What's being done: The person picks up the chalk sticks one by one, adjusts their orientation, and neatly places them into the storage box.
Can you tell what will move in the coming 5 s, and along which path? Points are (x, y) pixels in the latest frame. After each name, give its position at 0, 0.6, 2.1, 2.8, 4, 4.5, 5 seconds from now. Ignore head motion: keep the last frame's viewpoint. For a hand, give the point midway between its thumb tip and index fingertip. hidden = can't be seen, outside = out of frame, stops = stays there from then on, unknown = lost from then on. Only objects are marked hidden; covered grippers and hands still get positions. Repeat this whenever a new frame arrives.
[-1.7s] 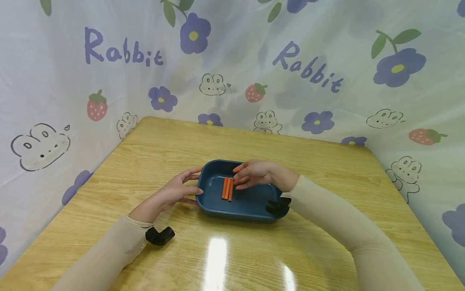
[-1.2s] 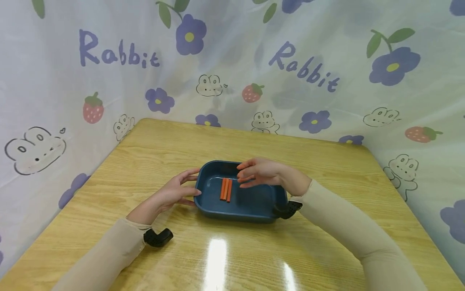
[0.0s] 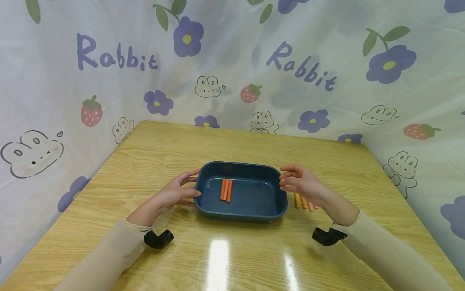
pink chalk stick: (316, 207) (316, 207) (314, 196) (302, 184) (265, 166) (250, 168) (238, 173)
right hand: (275, 175) (294, 181) (306, 192) (298, 179) (260, 162) (244, 164) (230, 170)

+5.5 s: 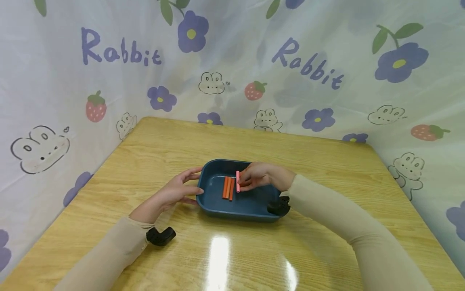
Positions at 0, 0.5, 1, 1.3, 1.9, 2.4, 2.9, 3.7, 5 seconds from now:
light pink chalk stick: (313, 202) (313, 202) (313, 202) (313, 202) (313, 202) (313, 202) (313, 202) (313, 202) (309, 190)
right hand: (228, 182) (227, 189) (229, 185) (232, 178) (242, 171) (262, 174) (288, 180) (307, 187) (304, 185)

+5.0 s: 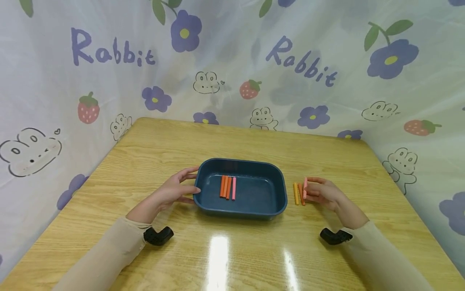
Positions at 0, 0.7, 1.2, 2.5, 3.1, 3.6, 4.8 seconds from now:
light pink chalk stick: (305, 188) (293, 176) (283, 169) (251, 168) (240, 181) (238, 187) (237, 189)
right hand: (300, 183) (289, 171) (278, 165) (245, 164) (231, 182) (230, 186) (235, 174)

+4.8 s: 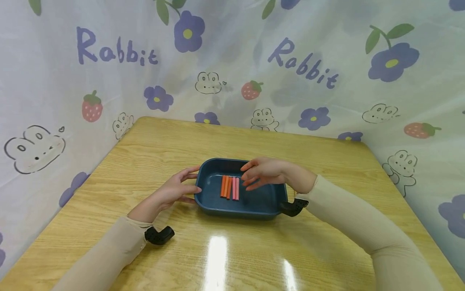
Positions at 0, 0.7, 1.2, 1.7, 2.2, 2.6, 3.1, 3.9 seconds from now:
orange chalk stick: (303, 198) (303, 198) (303, 198) (303, 198) (303, 198) (303, 198) (302, 194) (298, 182)
right hand: (236, 174) (267, 174) (285, 179) (293, 186) (300, 186) (296, 190) (293, 191) (292, 178)

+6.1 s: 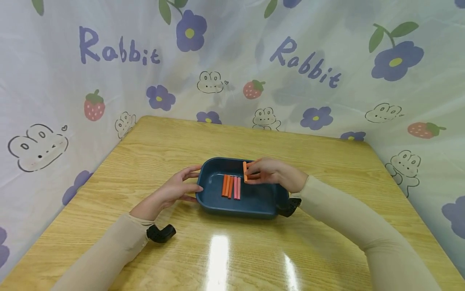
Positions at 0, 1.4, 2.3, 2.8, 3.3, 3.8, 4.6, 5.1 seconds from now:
orange chalk stick: (246, 172) (241, 186) (249, 188) stops
yellow chalk stick: (298, 195) (298, 195) (298, 195) (298, 195) (298, 195) (298, 195) (298, 193) (297, 184)
right hand: (238, 169) (234, 182) (243, 165) (262, 167) (283, 176) (291, 183) (289, 192) (290, 180)

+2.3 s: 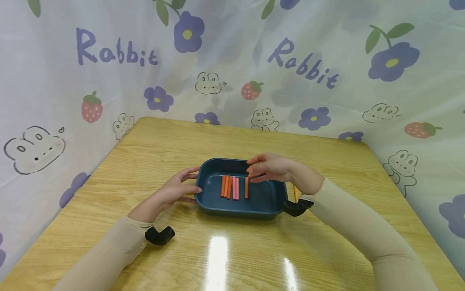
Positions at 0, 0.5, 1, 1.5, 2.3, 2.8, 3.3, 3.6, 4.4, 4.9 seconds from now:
yellow chalk stick: (296, 194) (296, 194) (296, 194) (296, 194) (296, 194) (296, 184) (292, 172) (286, 168) (261, 163) (250, 169)
right hand: (242, 166) (261, 168) (282, 176) (289, 183) (287, 192) (289, 180) (287, 168) (280, 164) (254, 160) (241, 168)

